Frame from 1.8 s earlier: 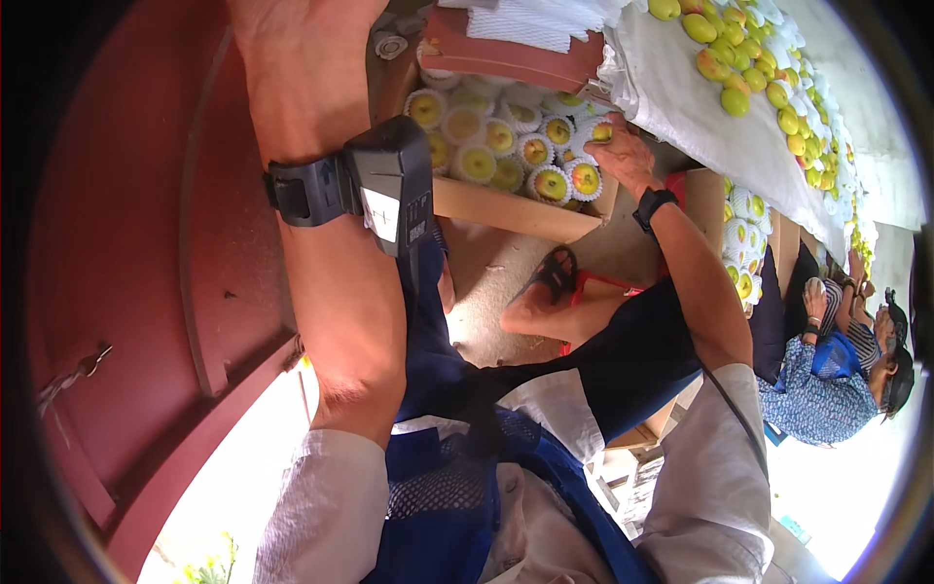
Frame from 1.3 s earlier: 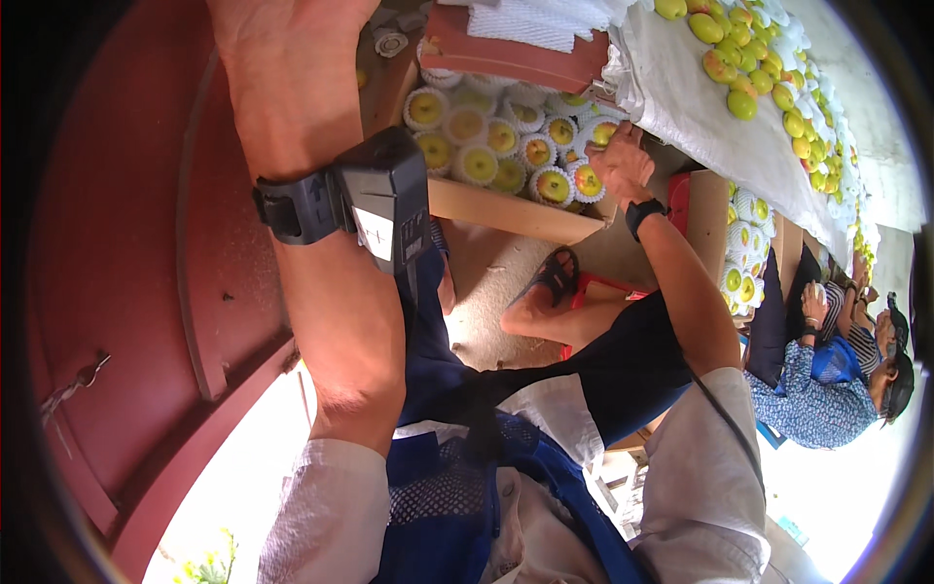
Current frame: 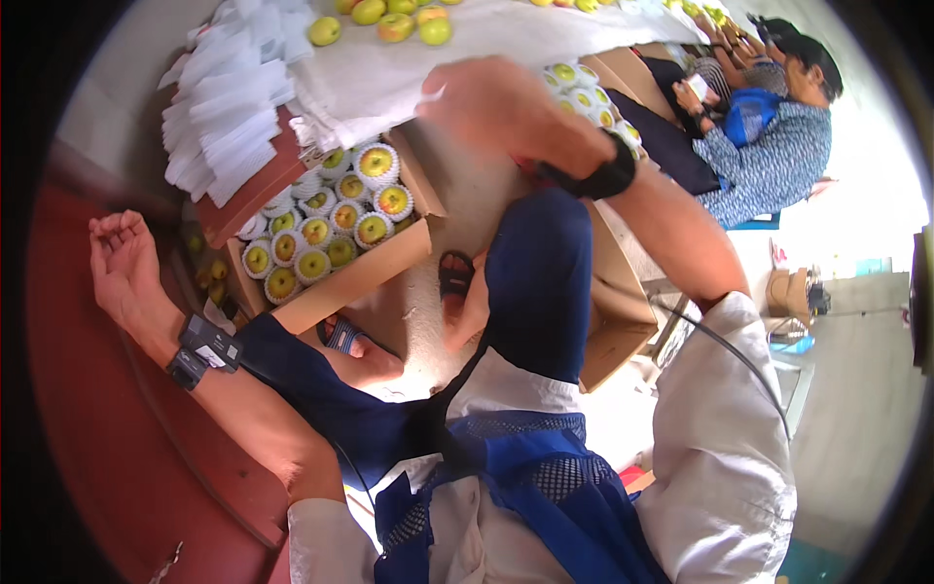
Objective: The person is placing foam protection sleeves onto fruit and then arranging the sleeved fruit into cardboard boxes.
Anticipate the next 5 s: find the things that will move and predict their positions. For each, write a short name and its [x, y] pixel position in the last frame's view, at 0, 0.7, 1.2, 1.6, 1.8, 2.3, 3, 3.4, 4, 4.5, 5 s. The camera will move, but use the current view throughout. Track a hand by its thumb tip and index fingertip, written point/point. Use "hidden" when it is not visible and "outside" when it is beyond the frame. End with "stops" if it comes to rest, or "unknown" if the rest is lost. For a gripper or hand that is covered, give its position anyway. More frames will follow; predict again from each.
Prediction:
left hand: [97, 233]/[97, 224] [97, 213]/[102, 211] [120, 162]/[123, 164] [120, 173]/[123, 178] [105, 186]/[107, 191] [110, 181]/[111, 181] [114, 185]/[119, 179] [113, 189]/[118, 184] [106, 198]/[112, 190] [100, 207]/[109, 200] [109, 199]/[117, 189]
right hand: [426, 120]/[438, 109] [582, 343]/[584, 342] [659, 328]/[680, 317] [658, 331]/[677, 320] [660, 330]/[680, 317] [679, 342]/[694, 327] [674, 330]/[690, 316] [664, 271]/[654, 235] [599, 206]/[594, 174] [564, 177]/[564, 156] [551, 159]/[554, 131]

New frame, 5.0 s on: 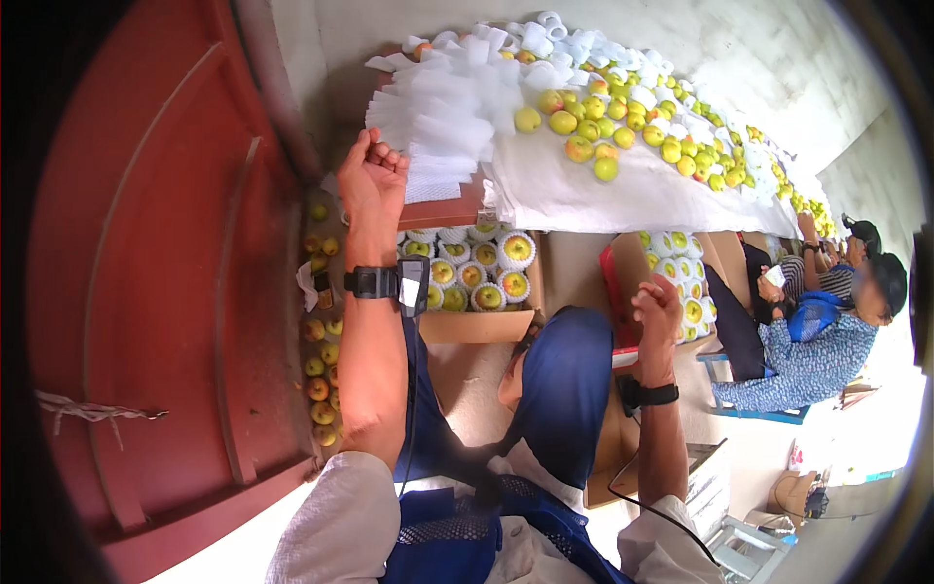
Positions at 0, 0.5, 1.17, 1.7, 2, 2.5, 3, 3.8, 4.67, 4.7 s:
bunch of white foam sleeves: hidden hidden [453, 139] [450, 119] [426, 128] [443, 129] [421, 135] [389, 144] stops
white foam net sleeve: hidden hidden hidden hidden hidden hidden hidden [486, 114] [471, 138] [472, 137]
left hand: [364, 132]/[375, 133] [388, 132]/[400, 137] [450, 151]/[448, 152] [459, 140]/[438, 142] [448, 130]/[434, 127] [453, 140]/[453, 130] [434, 143]/[431, 134] [399, 147]/[386, 136] stops
right hand: [644, 295]/[653, 277] [589, 238]/[591, 239] [477, 137]/[489, 128] [482, 126]/[487, 121] [466, 142]/[470, 138] [477, 143]/[481, 134] [459, 133]/[459, 131] [497, 123]/[499, 118] [464, 150]/[464, 136] [464, 148]/[465, 135]

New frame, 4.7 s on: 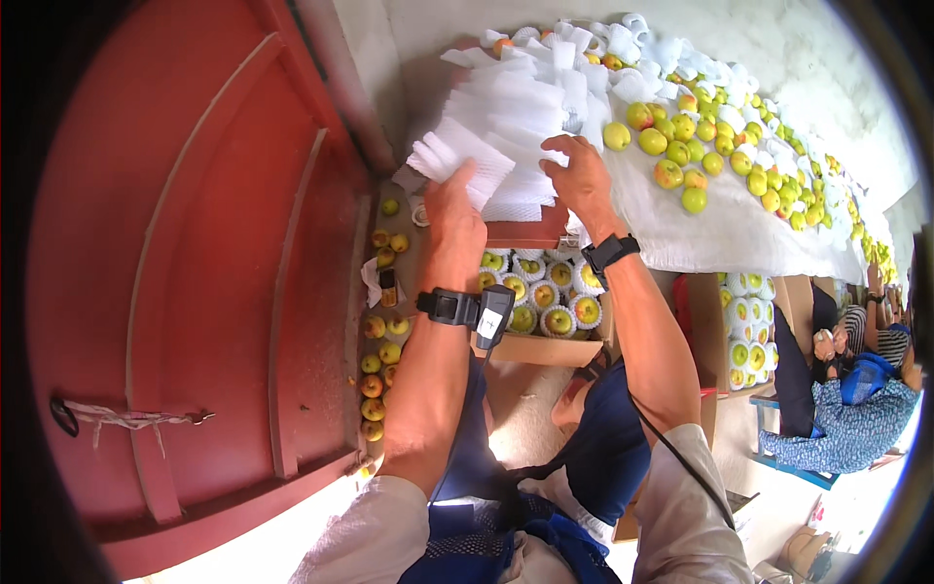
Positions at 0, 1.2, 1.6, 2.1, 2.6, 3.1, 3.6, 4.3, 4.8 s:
bunch of white foam sleeves: [461, 159] [476, 159] [524, 102] [560, 85] hidden hidden hidden hidden hidden
white foam net sleeve: [555, 152] [645, 125] [662, 137] [656, 145] [624, 170] [624, 170] [655, 185] [666, 221] [668, 238]
left hand: [471, 160]/[456, 146] [497, 170]/[495, 144] [521, 95]/[511, 102] [565, 104]/[541, 106] [611, 153]/[611, 147] [605, 159]/[604, 150] [627, 180]/[625, 178] [656, 190]/[662, 189] [655, 224]/[653, 216]
right hand: [545, 163]/[546, 148] [653, 148]/[644, 146] [668, 156]/[661, 154] [664, 165]/[655, 160] [662, 188]/[656, 179] [667, 190]/[663, 185] [685, 191]/[682, 187] [687, 202]/[678, 189] [682, 219]/[670, 206]

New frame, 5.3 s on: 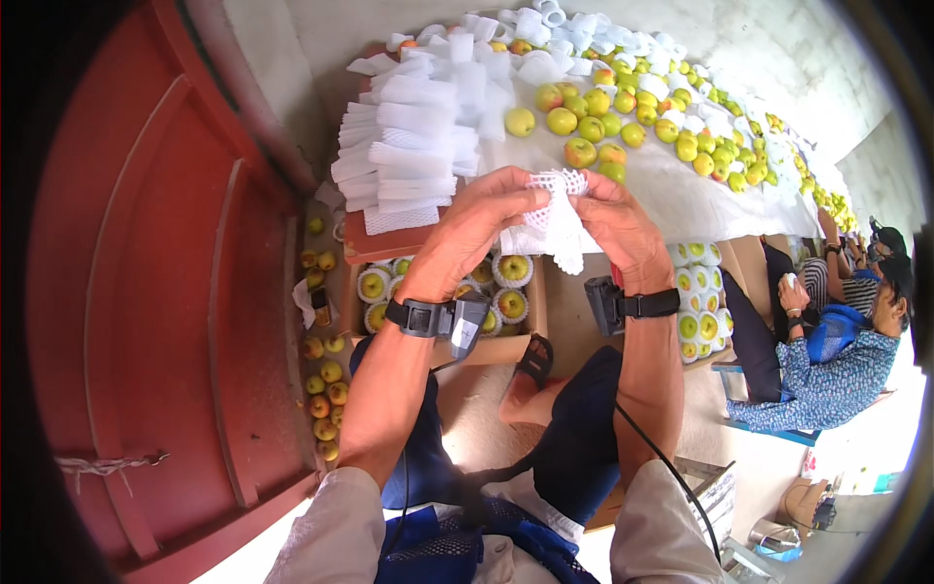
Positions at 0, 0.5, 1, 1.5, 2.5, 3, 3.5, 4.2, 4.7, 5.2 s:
white foam net sleeve: [559, 212] [551, 201] [540, 191] [531, 191] [542, 189] [549, 176] [541, 177] [547, 188] [576, 191] [552, 190]
left hand: [545, 197]/[546, 193] [543, 191]/[536, 186] [519, 183]/[514, 175] [502, 175]/[492, 168] [528, 183]/[513, 176] [516, 169]/[527, 174] [513, 173]/[528, 166] [522, 166]/[531, 158] [537, 183]/[556, 179] [532, 187]/[541, 178]
right hand: [569, 196]/[553, 184] [573, 194]/[566, 181] [552, 183]/[564, 180] [545, 191]/[546, 183] [554, 198]/[555, 189] [562, 187]/[551, 176] [585, 162]/[558, 166] [576, 178]/[555, 163] [595, 174]/[574, 157] [583, 173]/[562, 159]

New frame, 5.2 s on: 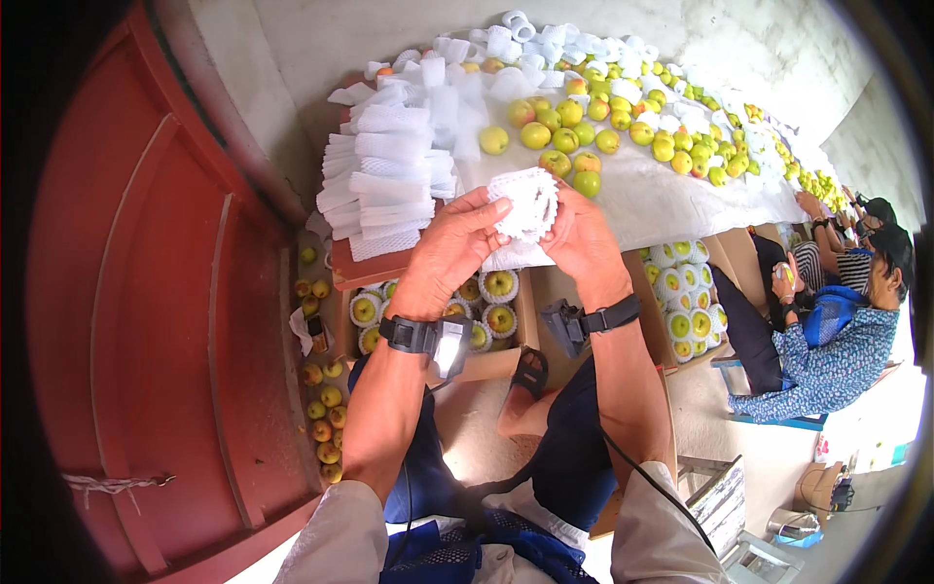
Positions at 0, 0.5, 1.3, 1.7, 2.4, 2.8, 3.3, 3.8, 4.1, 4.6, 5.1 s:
white foam net sleeve: [524, 204] [522, 213] [485, 199] [480, 190] [477, 197] [480, 199] [487, 199] [499, 197] [508, 202] [492, 191] [426, 178]
left hand: [503, 203]/[511, 194] [492, 197]/[511, 188] [475, 167]/[491, 169] [460, 164]/[477, 165] [445, 169]/[463, 171] [452, 175]/[466, 162] [461, 182]/[472, 166] [474, 186]/[479, 187] [483, 193]/[479, 192] [448, 175]/[462, 173] [404, 178]/[411, 169]
right hand: [553, 185]/[533, 173] [551, 185]/[519, 178] [479, 403]/[435, 370] outside outside outside outside outside/[195, 581] outside/[186, 574] [321, 278]/[286, 211] [619, 153]/[622, 140]

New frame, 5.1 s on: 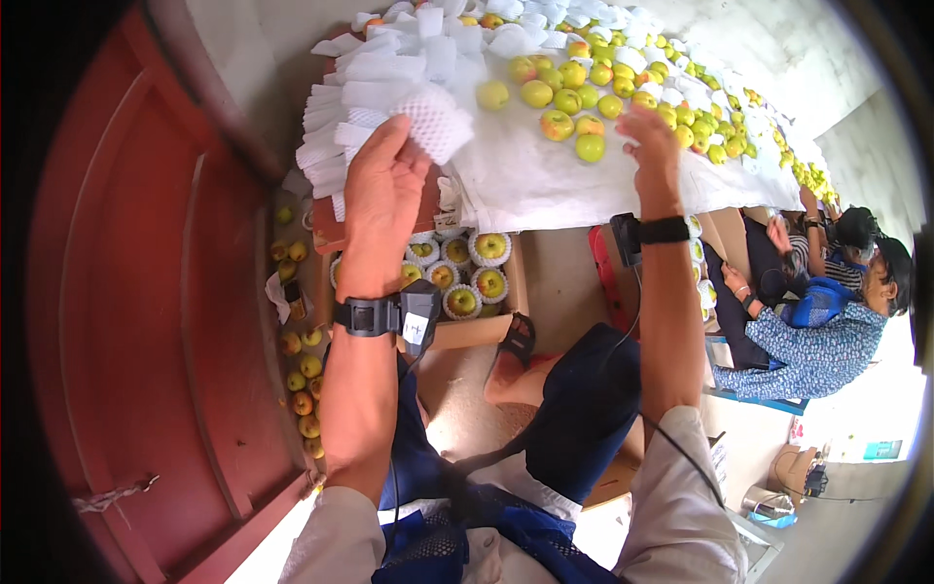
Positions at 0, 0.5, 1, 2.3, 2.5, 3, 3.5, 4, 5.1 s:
white foam net sleeve: [432, 124] [427, 120] [427, 123] [458, 133] [466, 140] [485, 144] [506, 148] [531, 163] [518, 161]
yellow-green apple with red blush: [558, 126] [558, 126] [536, 141] [513, 180] stops
left hand: [406, 122]/[415, 113] [391, 119]/[399, 110] [392, 117]/[402, 107] [431, 124]/[439, 116] [434, 127]/[448, 121] [459, 131]/[466, 131] [456, 127]/[480, 131] [488, 146]/[505, 149] [497, 145]/[506, 146]
right hand: [636, 119]/[637, 108] [577, 133]/[596, 112] [540, 148]/[542, 124] [531, 168]/[534, 138] [498, 149]/[500, 134] [501, 141]/[507, 134] [544, 137]/[526, 125] [551, 147]/[530, 140] [537, 147]/[535, 143]

